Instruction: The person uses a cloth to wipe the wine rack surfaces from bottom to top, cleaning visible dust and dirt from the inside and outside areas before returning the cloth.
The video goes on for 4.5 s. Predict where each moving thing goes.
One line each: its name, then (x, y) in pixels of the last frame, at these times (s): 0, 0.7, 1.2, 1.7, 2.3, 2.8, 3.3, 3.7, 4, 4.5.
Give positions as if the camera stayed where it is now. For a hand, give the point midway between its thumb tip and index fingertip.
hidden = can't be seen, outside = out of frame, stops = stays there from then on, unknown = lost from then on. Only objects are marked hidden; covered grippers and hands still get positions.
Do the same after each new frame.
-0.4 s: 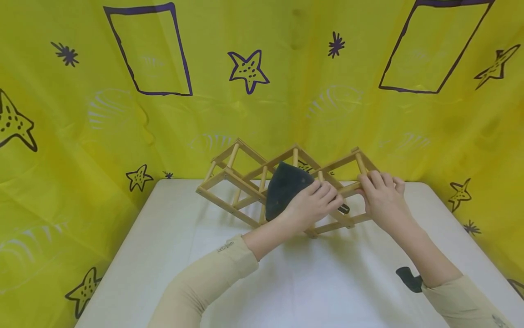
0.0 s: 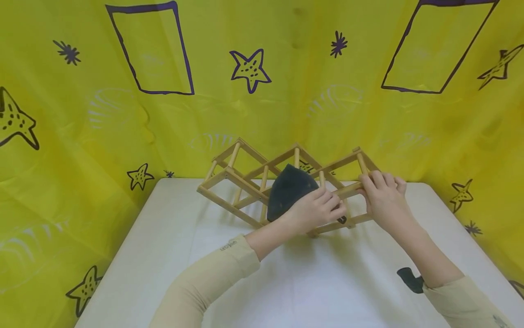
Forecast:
dark gray and pink cleaning cloth: (294, 196) (294, 199) (296, 204) (296, 203) (298, 206) (294, 196) (297, 205) (292, 198) (295, 204) (286, 217)
left hand: (343, 202) (339, 206) (340, 207) (341, 204) (344, 208) (339, 198) (341, 205) (336, 199) (340, 205) (329, 220)

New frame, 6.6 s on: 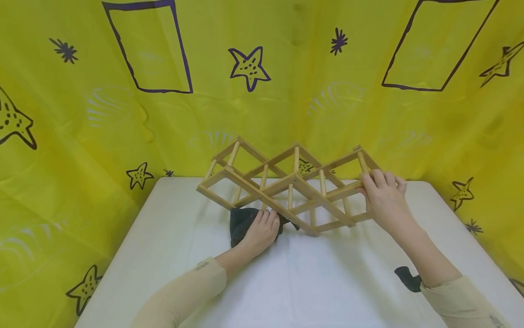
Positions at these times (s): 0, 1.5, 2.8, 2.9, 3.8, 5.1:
dark gray and pink cleaning cloth: (252, 228) (249, 230) (254, 233) (253, 234) (252, 236) (246, 244)
left hand: (280, 221) (273, 217) (276, 217) (275, 218) (274, 217) (270, 227)

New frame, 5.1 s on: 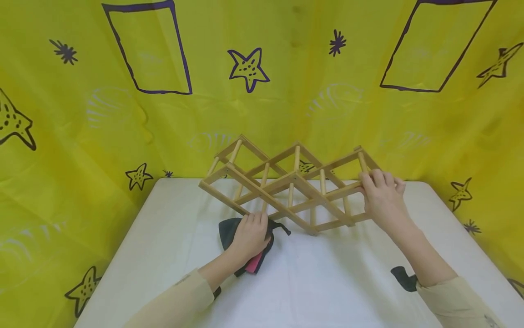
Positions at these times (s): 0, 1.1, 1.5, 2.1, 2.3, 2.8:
dark gray and pink cleaning cloth: (246, 244) (195, 265) (174, 279) (170, 278) stops
left hand: (270, 227) (217, 248) (195, 255) (189, 255) stops

